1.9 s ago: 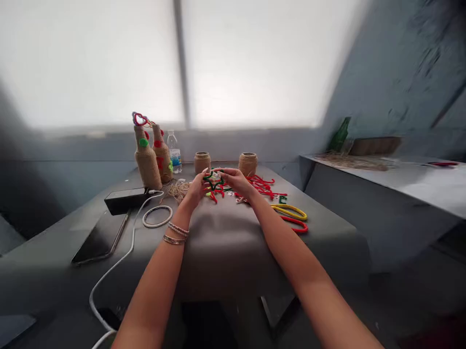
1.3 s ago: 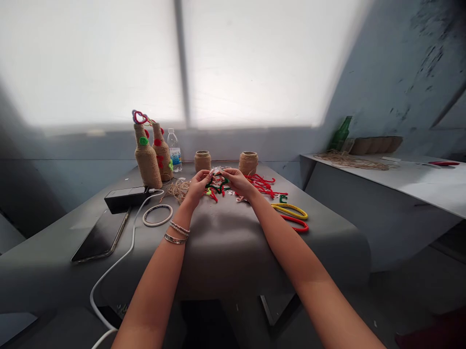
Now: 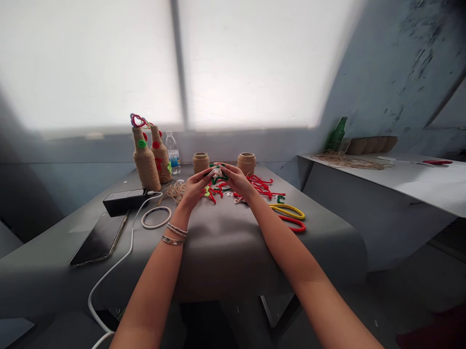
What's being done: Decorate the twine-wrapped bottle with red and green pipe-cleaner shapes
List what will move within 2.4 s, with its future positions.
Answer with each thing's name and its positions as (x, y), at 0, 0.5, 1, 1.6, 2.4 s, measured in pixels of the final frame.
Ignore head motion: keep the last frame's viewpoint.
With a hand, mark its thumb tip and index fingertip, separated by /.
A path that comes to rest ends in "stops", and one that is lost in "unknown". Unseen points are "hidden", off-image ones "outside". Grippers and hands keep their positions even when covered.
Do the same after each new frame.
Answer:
green pipe-cleaner star: (217, 175) (218, 177) (217, 177) (212, 181) (212, 185)
left hand: (213, 174)/(213, 168) (214, 176)/(214, 171) (213, 175)/(212, 170) (204, 166)/(202, 170) (208, 175)/(207, 185)
right hand: (222, 168)/(216, 163) (222, 169)/(218, 169) (221, 172)/(217, 169) (218, 173)/(214, 171) (211, 175)/(213, 181)

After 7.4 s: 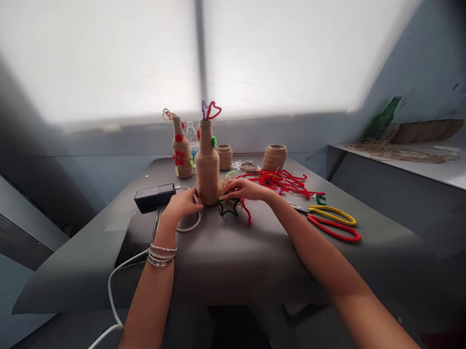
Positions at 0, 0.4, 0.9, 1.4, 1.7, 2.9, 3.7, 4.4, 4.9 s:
green pipe-cleaner star: (229, 207) (229, 207) (229, 207) (229, 207) (219, 208) (209, 198) stops
left hand: (202, 204)/(198, 201) (202, 202)/(200, 203) (205, 202)/(203, 208) (199, 202)/(197, 207) (202, 204)/(197, 208) (203, 197)/(199, 199) (204, 207)/(195, 201) (202, 204)/(197, 203) (202, 203)/(196, 174)
right hand: (224, 199)/(227, 201) (222, 202)/(228, 203) (221, 203)/(228, 204) (220, 203)/(228, 205) (221, 200)/(223, 205) (215, 203)/(215, 197) (216, 199)/(217, 202) (212, 204)/(218, 195) (211, 204)/(209, 186)

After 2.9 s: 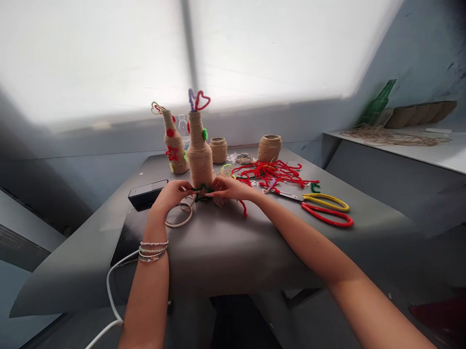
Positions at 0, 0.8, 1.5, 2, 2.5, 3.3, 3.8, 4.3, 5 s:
left hand: (197, 191)/(194, 194) (199, 201)/(190, 195) (197, 198)/(193, 197) (198, 197)/(190, 168) (198, 197)/(194, 171) (201, 198)/(198, 177) stops
right hand: (209, 197)/(210, 191) (211, 193)/(212, 195) (207, 197)/(213, 189) (206, 198)/(204, 180) (209, 198)/(204, 182) (205, 200)/(204, 182) (207, 197)/(206, 183) (206, 191)/(202, 177) (207, 192)/(203, 178)

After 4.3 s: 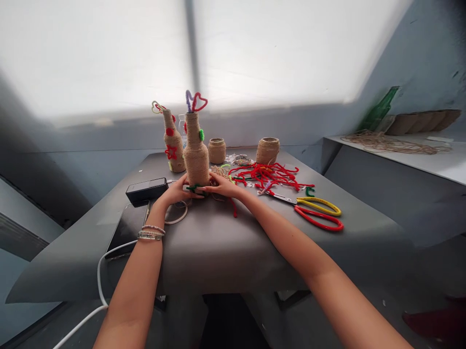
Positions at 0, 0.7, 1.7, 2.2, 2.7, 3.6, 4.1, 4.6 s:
left hand: (201, 197)/(199, 177) (200, 196)/(197, 176) (197, 188)/(195, 174) (196, 187)/(194, 174) (196, 187)/(194, 175) (198, 182)/(186, 163) (196, 178)/(191, 167) (199, 181)/(188, 165)

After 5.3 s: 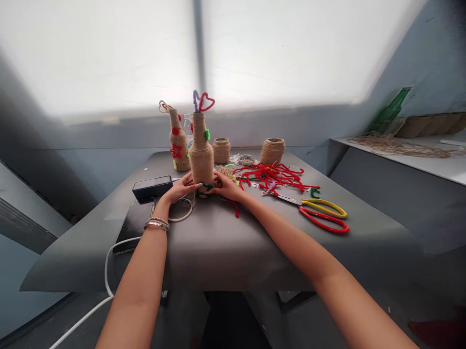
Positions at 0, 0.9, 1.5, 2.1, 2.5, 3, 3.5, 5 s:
tangle of loose twine: (224, 172) (224, 172) (224, 172) (224, 172) (224, 172) (224, 172) (224, 172) (226, 185)
left hand: (201, 185)/(202, 170) (200, 198)/(204, 172) (201, 197)/(203, 178) (201, 198)/(203, 182) (202, 197)/(204, 184) (204, 196)/(204, 184) (202, 196)/(204, 183) (207, 163)/(189, 145)
right hand: (208, 192)/(205, 174) (205, 199)/(205, 175) (205, 198)/(205, 176) (205, 195)/(203, 176) (211, 193)/(205, 176) (210, 192)/(206, 175) (212, 195)/(205, 177) (221, 182)/(216, 175)

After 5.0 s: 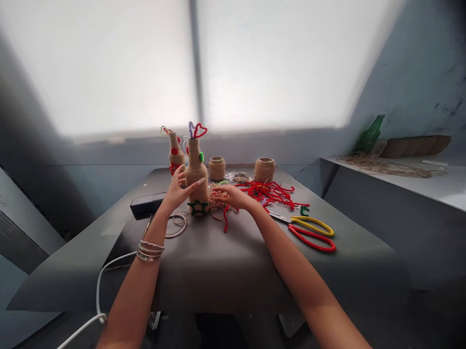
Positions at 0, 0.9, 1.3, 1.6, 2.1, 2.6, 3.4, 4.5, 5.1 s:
twine-wrapped bottle with red and purple hearts: (197, 180) (191, 180) (191, 179) (188, 173) (194, 170) (194, 172) (190, 170) (177, 168) (177, 169)
green pipe-cleaner star: (198, 207) (185, 206) (184, 204) (188, 197) (191, 195) (191, 195) (190, 194) (176, 192) (173, 189)
tangle of loose twine: (218, 202) (224, 196) (227, 200) (226, 199) (225, 200) (229, 201) (230, 193) stops
left hand: (200, 181)/(185, 164) (194, 182)/(183, 165) (193, 182)/(181, 164) (194, 174)/(176, 160) (200, 174)/(184, 159) (185, 203)/(181, 191) (179, 186)/(169, 195) (182, 201)/(169, 209) (177, 190)/(169, 200)
right hand: (214, 198)/(209, 192) (230, 201)/(222, 201) (233, 194)/(230, 194) (228, 200)/(227, 199) (227, 199)/(226, 199) (218, 190)/(217, 183) (184, 187)/(195, 171) (170, 180)/(186, 170) (171, 181)/(185, 171)

